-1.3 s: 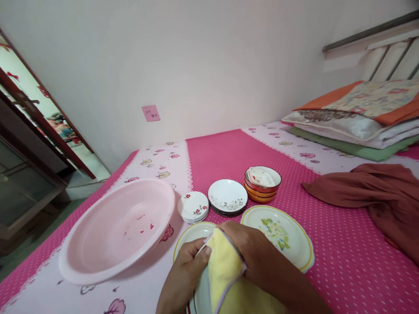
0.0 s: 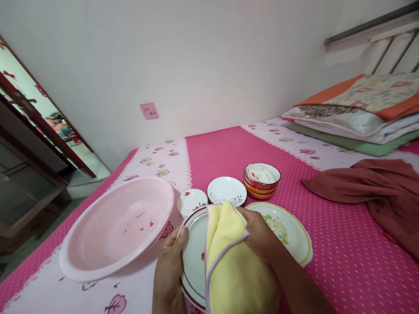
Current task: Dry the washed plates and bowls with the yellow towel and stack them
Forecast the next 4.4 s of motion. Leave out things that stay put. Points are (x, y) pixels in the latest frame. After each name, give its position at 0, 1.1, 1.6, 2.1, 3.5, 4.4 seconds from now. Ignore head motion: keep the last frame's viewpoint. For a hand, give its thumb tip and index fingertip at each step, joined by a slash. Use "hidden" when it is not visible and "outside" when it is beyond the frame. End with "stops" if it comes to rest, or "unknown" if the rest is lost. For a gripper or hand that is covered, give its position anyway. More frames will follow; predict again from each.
yellow towel with purple trim: (236, 262) (222, 256) (247, 263) (241, 257) (244, 259) (222, 250)
white plate with red rim: (203, 257) (198, 230) (214, 262) (206, 251) (212, 259) (193, 229)
left hand: (190, 226)/(192, 221) (172, 223)/(172, 218) (202, 232)/(205, 221) (191, 224)/(192, 218) (201, 229)/(204, 219) (172, 222)/(170, 216)
right hand: (222, 227)/(218, 214) (222, 208)/(214, 204) (229, 232)/(220, 222) (226, 220)/(217, 214) (229, 235)/(219, 222) (221, 214)/(214, 206)

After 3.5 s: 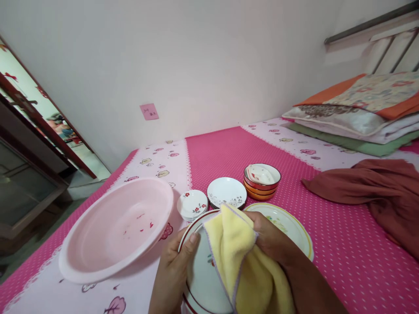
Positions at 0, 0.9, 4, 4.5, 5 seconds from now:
yellow towel with purple trim: (244, 262) (221, 252) hidden hidden (231, 238)
white plate with red rim: (211, 262) (193, 231) (181, 225) (183, 224) (209, 196)
left hand: (200, 230)/(203, 220) (171, 223)/(170, 217) (156, 230)/(162, 229) (160, 228)/(162, 225) (178, 218)/(177, 211)
right hand: (228, 237)/(219, 224) (221, 215)/(213, 207) unknown

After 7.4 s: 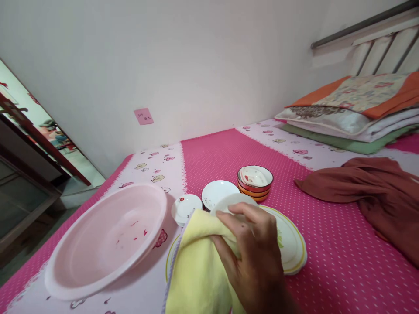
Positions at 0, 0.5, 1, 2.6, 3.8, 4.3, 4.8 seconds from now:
yellow towel with purple trim: (198, 266) (190, 274) (235, 254) (222, 251) (239, 276) (231, 264) (227, 261)
white plate with red rim: hidden hidden (210, 240) (200, 235) hidden hidden (205, 229)
right hand: (222, 231)/(215, 221) (199, 254)/(186, 252) (254, 205)/(243, 200) (234, 211)/(224, 198) (186, 260)/(178, 257) (230, 220)/(225, 213) (230, 219)/(222, 218)

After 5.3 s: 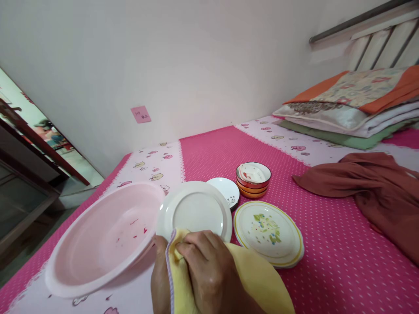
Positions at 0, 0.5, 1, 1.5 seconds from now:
yellow towel with purple trim: (239, 269) (227, 256) (216, 261) (226, 279)
white plate with red rim: (194, 220) (211, 228) (185, 226) (169, 225)
left hand: (163, 234)/(171, 239) (188, 231)/(201, 217) (152, 233)/(171, 212) (143, 246)/(157, 240)
right hand: (185, 253)/(177, 251) (227, 215)/(221, 204) (219, 216)/(209, 210) (165, 283)/(153, 258)

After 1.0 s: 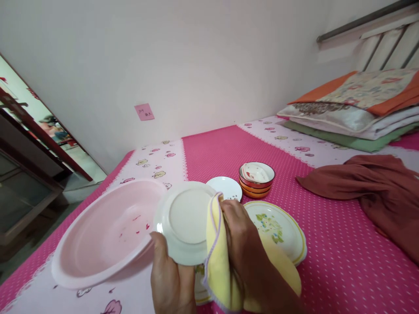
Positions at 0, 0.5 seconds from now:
yellow towel with purple trim: (219, 257) (231, 275)
white plate with red rim: (189, 222) (172, 221)
left hand: (156, 228)/(174, 208) (146, 240)/(162, 235)
right hand: (223, 214)/(213, 207) (170, 277)/(159, 252)

